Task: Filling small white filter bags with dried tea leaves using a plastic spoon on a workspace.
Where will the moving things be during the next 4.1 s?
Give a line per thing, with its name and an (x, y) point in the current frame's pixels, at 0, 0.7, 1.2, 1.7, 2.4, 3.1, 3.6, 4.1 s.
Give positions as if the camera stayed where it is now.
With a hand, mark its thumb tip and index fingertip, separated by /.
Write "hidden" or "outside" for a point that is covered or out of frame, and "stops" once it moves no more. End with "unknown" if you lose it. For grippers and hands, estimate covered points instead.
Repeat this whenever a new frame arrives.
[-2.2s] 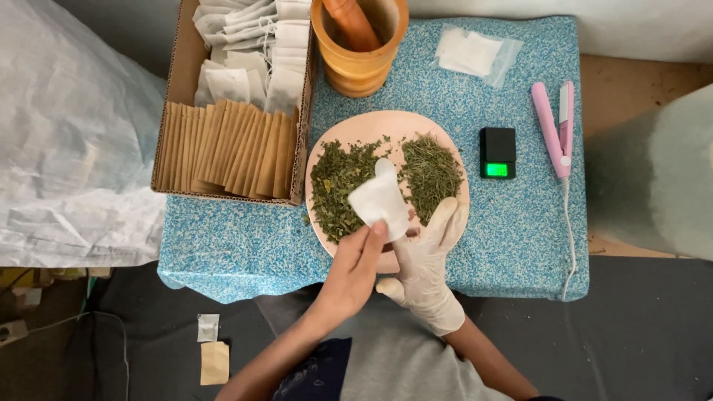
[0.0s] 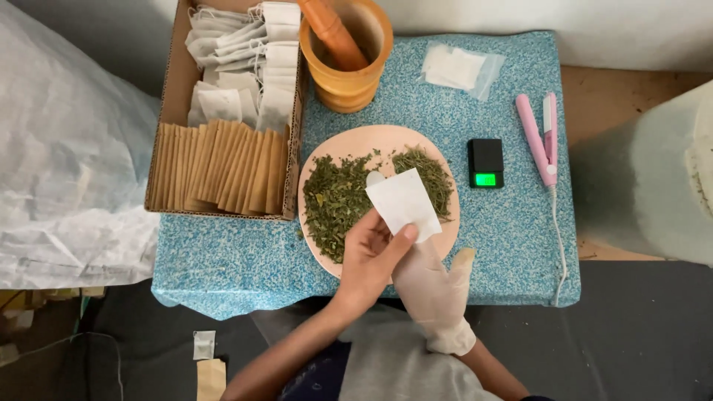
small white filter bag: (403, 207) (418, 198) (424, 215) (416, 219) (401, 223) (400, 236) (414, 223) (422, 213)
left hand: (410, 230)/(412, 202) (414, 238)/(376, 204) (422, 246)/(410, 247) (413, 246)/(404, 273) (411, 247)/(402, 274) (372, 233)/(392, 214) (398, 228)/(400, 236) (409, 237)/(408, 234)
right hand: (471, 243)/(410, 202) (442, 239)/(431, 209) (381, 273)/(431, 207) (371, 310)/(414, 211) (391, 282)/(428, 200) (408, 297)/(436, 231) (472, 250)/(418, 211) (477, 245)/(418, 203)

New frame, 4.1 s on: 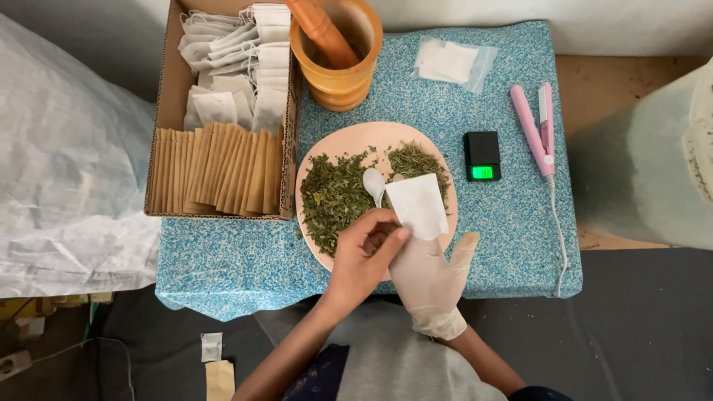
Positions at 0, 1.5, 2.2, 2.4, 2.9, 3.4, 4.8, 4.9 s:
small white filter bag: (418, 207) (378, 266) (360, 267) (357, 265) (347, 255) (334, 227) (329, 222) (329, 221)
white plastic spoon: (378, 197) (378, 197) (378, 197) (378, 197) (378, 197) (377, 200) (368, 155) (362, 152)
left hand: (404, 231)/(404, 228) (359, 276)/(382, 238) (362, 273)/(371, 260) (365, 282)/(375, 248) (361, 272)/(361, 227) (354, 243)/(332, 200) (351, 238)/(320, 197) (351, 236)/(320, 195)
right hand: (473, 237)/(414, 198) (363, 323)/(356, 227) (370, 266)/(372, 265) (370, 252)/(375, 262) (385, 245)/(363, 245) (377, 253)/(387, 236) (407, 138)/(396, 128) (401, 129)/(388, 120)

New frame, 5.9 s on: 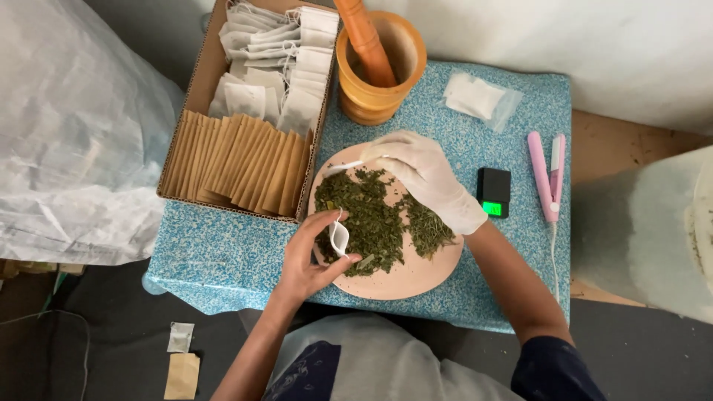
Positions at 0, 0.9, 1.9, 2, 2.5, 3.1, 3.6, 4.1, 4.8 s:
small white filter bag: (339, 238) (339, 232) (350, 225) (350, 225) (351, 232) (350, 229) (348, 228) stops
white plastic spoon: (351, 165) (384, 176) (393, 169) (392, 172) (399, 169) (398, 174) stops
left hand: (358, 254)/(338, 214) (357, 248)/(337, 208) (369, 244)/(348, 202) (370, 240)/(347, 200) (371, 250)/(350, 208) (368, 244)/(347, 202) (370, 243)/(348, 200) (367, 240)/(343, 201) (367, 238)/(344, 201)
right hand: (382, 156)/(366, 155) (406, 143)/(398, 144) (416, 139)/(407, 138) (413, 141)/(403, 142) (422, 136)/(413, 139) (419, 137)/(409, 140) (420, 135)/(412, 139) (420, 131)/(411, 135) (426, 130)/(413, 136)

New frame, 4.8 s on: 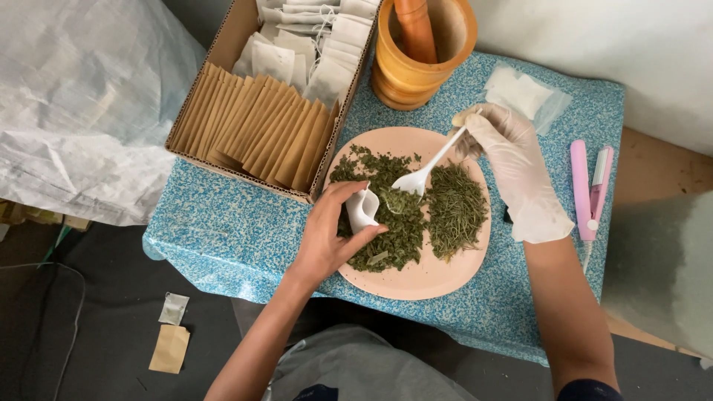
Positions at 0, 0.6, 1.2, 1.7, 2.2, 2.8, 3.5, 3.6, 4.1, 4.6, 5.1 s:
small white filter bag: (362, 209) (361, 212) (370, 216) (382, 218) (392, 225) (401, 216) (414, 218) (415, 218) (403, 208) (371, 199) (376, 208)
white plastic spoon: (429, 166) (418, 172) (428, 172) (441, 178) (438, 189) (429, 200) (446, 216) (449, 218) (459, 214) (455, 143) (429, 145)
left hand: (384, 228)/(365, 183) (383, 228)/(365, 183) (393, 232)/(377, 182) (408, 238)/(384, 180) (418, 244)/(397, 188) (421, 237)/(405, 187) (429, 241)/(414, 196) (428, 241)/(413, 196) (416, 229)/(400, 187) (381, 224)/(361, 180) (384, 229)/(369, 185)
right hand: (467, 116)/(451, 121) (455, 127)/(442, 129) (475, 130)/(460, 130) (488, 140)/(474, 142) (470, 156)/(455, 159) (446, 182)/(433, 183) (468, 200)/(452, 190) (476, 206)/(458, 201) (502, 232)/(484, 214) (484, 115)/(470, 118) (468, 112)/(453, 114)

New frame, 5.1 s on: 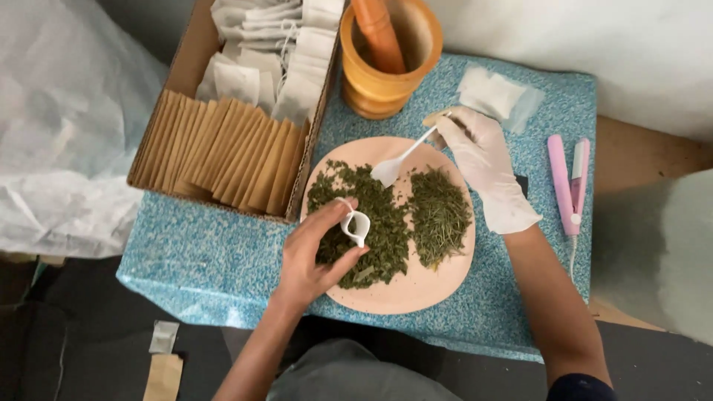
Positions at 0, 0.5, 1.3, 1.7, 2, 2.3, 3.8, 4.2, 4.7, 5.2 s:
white plastic spoon: (404, 155) (397, 172) (413, 174) (407, 181) (402, 185) (399, 190) (378, 226) (385, 229) (394, 228) (421, 174)
left hand: (366, 247)/(345, 205) (367, 246)/(339, 204) (365, 246)/(340, 204) (364, 245)/(329, 197) (366, 244)/(326, 196) (365, 244)/(325, 194) (367, 250)/(338, 206) (371, 255)/(341, 205) (359, 250)/(344, 207) (356, 240)/(341, 200)
right hand: (440, 119)/(425, 122) (428, 136)/(414, 143) (457, 116)/(437, 129) (452, 126)/(431, 140) (451, 136)/(430, 149) (449, 154)/(431, 164) (392, 223)/(384, 216) (404, 223)/(398, 215) (439, 207)/(424, 213) (487, 150)/(458, 154)

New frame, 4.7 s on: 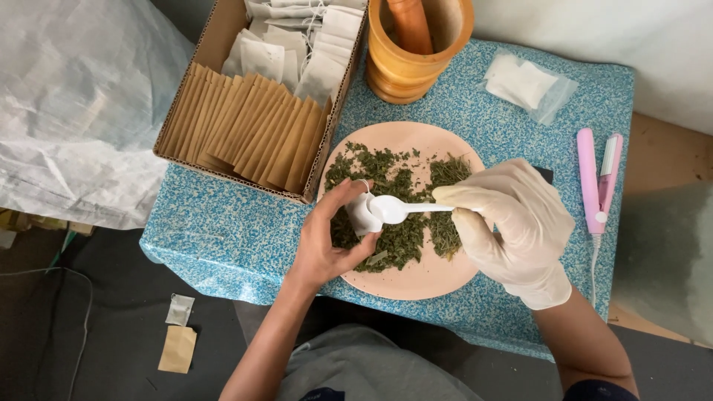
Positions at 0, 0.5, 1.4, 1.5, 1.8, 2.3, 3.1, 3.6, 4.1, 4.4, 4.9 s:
white plastic spoon: (412, 207) (443, 156) (412, 152) (416, 152) (433, 157) (442, 176) (436, 196) (432, 210) (399, 213) (393, 209) (423, 200)
left hand: (374, 232)/(362, 188) (371, 222)/(359, 180) (374, 219)/(349, 180) (376, 222)/(352, 182) (381, 225)/(360, 185) (381, 229)/(347, 181) (384, 234)/(355, 182) (385, 233)/(361, 184) (380, 228)/(353, 182) (376, 223)/(345, 179) (375, 223)/(349, 186)
right hand: (460, 189)/(444, 194) (515, 134)/(484, 137) (455, 117)/(437, 116) (460, 113)/(442, 113) (489, 122)/(474, 127) (508, 150)/(487, 151) (510, 186)/(491, 178) (495, 198)/(481, 184) (441, 183)/(421, 185) (412, 184)/(400, 187) (443, 187)/(437, 181)

